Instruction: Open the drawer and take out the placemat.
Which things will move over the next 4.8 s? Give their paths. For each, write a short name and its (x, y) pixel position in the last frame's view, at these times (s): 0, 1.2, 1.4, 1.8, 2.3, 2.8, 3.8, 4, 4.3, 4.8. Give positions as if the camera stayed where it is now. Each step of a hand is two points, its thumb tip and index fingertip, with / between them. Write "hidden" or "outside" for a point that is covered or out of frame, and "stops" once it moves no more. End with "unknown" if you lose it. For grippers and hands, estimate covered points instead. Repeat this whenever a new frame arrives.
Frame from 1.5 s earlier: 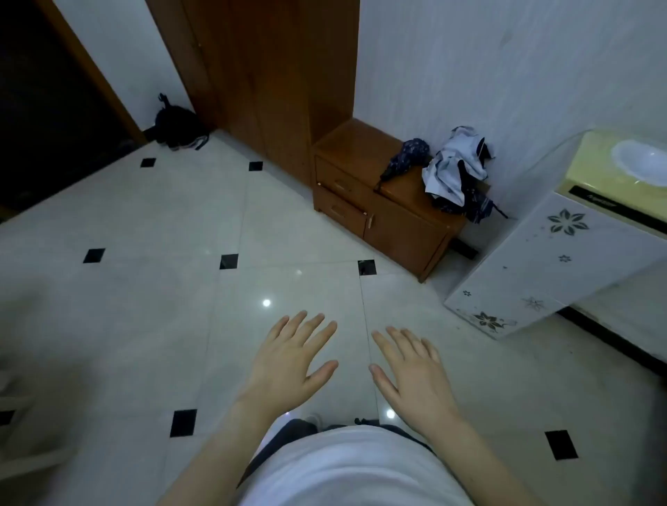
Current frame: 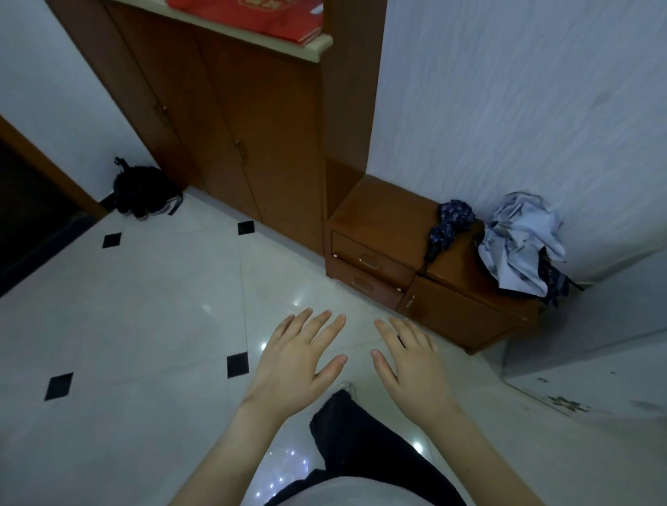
wooden drawer with white interior: (370, 262) (370, 262) (370, 262) (370, 262) (370, 262) (368, 259) (364, 263) (360, 268) (353, 280) (349, 289)
left hand: (342, 353)/(340, 316) (330, 220)/(338, 212) (338, 232)/(346, 223) (354, 257)/(362, 245) (360, 267)/(371, 258) (365, 279)/(376, 271) (370, 273)/(366, 262) (368, 277)/(360, 270) (359, 293)/(348, 283) (358, 300)/(342, 289)
right hand: (376, 349)/(379, 328) (350, 223)/(359, 222) (355, 235)/(364, 233) (364, 254)/(371, 245) (374, 253)/(377, 238) (373, 251)/(376, 238) (374, 251)/(377, 238) (373, 253)/(377, 238) (371, 256)/(377, 238) (370, 259)/(377, 238)

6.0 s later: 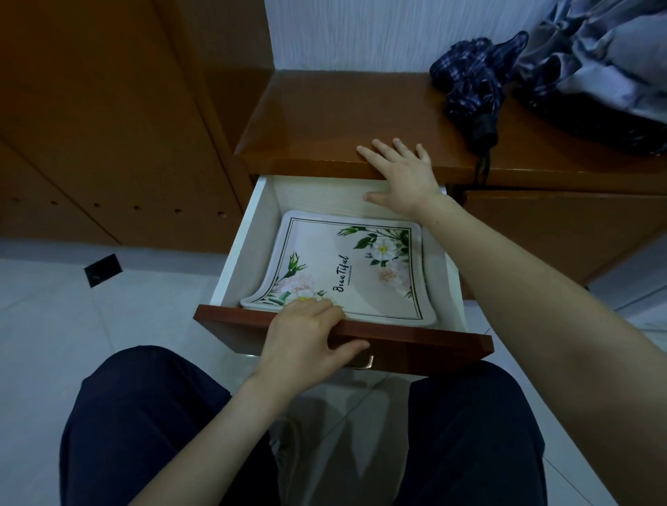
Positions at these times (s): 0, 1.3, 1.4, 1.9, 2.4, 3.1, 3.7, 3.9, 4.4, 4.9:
white floral "Beautiful" placemat stack: (341, 273) (339, 264) (338, 263) (336, 261) (338, 254) (339, 226) (328, 232) (330, 250) (322, 276) outside
left hand: (367, 337)/(336, 330) (348, 279)/(335, 298) (347, 280)/(331, 299) (348, 284)/(345, 300) (335, 304)/(341, 302) (304, 234)/(299, 230) (266, 249)/(265, 250) (253, 264)/(258, 261) (222, 307)/(240, 262) unknown
right hand: (363, 192)/(361, 144) (349, 289)/(364, 305) (348, 313)/(361, 310) (349, 304)/(352, 309) (351, 292)/(353, 305) (377, 280)/(359, 258) (382, 245)/(373, 250) (425, 278)/(418, 274) (419, 329)/(407, 295) unknown

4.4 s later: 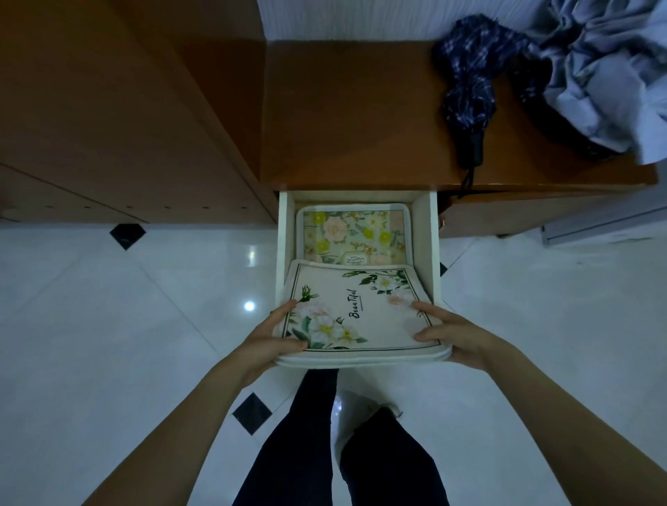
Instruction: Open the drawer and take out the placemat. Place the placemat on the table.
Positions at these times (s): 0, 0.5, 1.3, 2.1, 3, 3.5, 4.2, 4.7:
white floral "Beautiful" placemat stack: (356, 310) (415, 287) hidden hidden hidden hidden hidden hidden
left hand: (311, 349)/(302, 301) (344, 426)/(341, 315) unknown
right hand: (414, 341)/(407, 309) (540, 428)/(568, 332) unknown

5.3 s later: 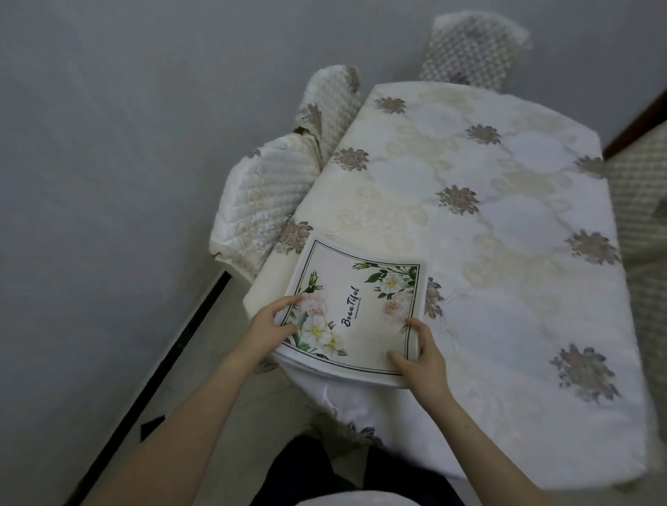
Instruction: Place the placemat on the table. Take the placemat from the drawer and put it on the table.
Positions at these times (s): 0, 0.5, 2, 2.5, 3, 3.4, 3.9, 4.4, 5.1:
left hand: (292, 329)/(303, 300) (287, 335)/(290, 302) (489, 432)/(503, 405) outside outside outside outside outside outside
right hand: (393, 353)/(404, 323) (372, 375)/(399, 345) outside outside outside outside unknown

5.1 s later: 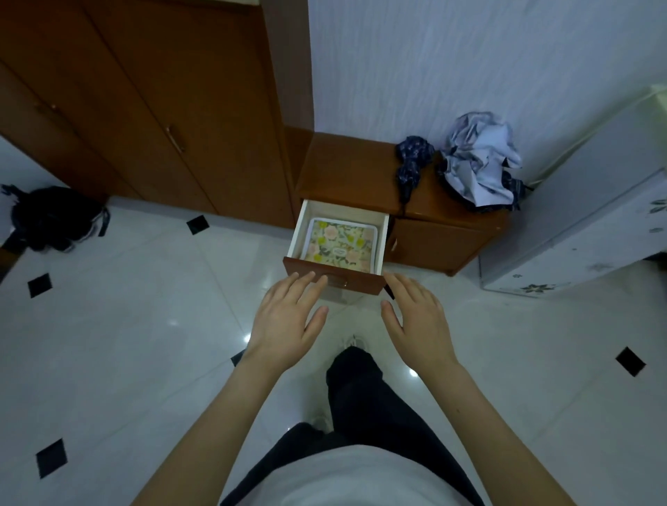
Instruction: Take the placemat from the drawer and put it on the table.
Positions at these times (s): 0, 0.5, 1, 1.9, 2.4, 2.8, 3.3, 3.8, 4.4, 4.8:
left hand: (322, 305)/(320, 283) (347, 199)/(346, 189) (330, 211)/(331, 206) (327, 263)/(329, 257) (324, 264)/(326, 260) (323, 260)/(327, 258) (319, 263)/(325, 254) (323, 242)/(322, 240) (315, 236)/(311, 231) (310, 237)/(307, 231)
right hand: (386, 301)/(385, 273) (380, 193)/(381, 180) (349, 206)/(350, 200) (331, 265)/(330, 254) (330, 264)/(329, 257) (328, 265)/(329, 257) (331, 259)/(336, 264) (338, 262)/(330, 251) (332, 246)/(330, 241) (355, 249)/(356, 249)

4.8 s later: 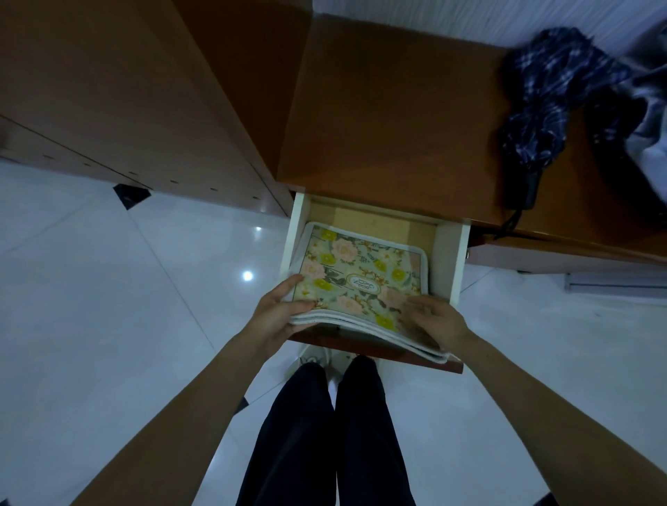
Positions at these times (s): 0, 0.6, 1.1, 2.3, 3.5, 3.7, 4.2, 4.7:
green placemat stack with pink and yellow flowers: (363, 285) (359, 314) (353, 328) hidden hidden hidden hidden hidden
left hand: (315, 305)/(307, 276) (297, 335)/(295, 299) (306, 324)/(305, 294) unknown
right hand: (406, 311)/(405, 301) (410, 341)/(417, 323) (399, 370)/(406, 320) unknown

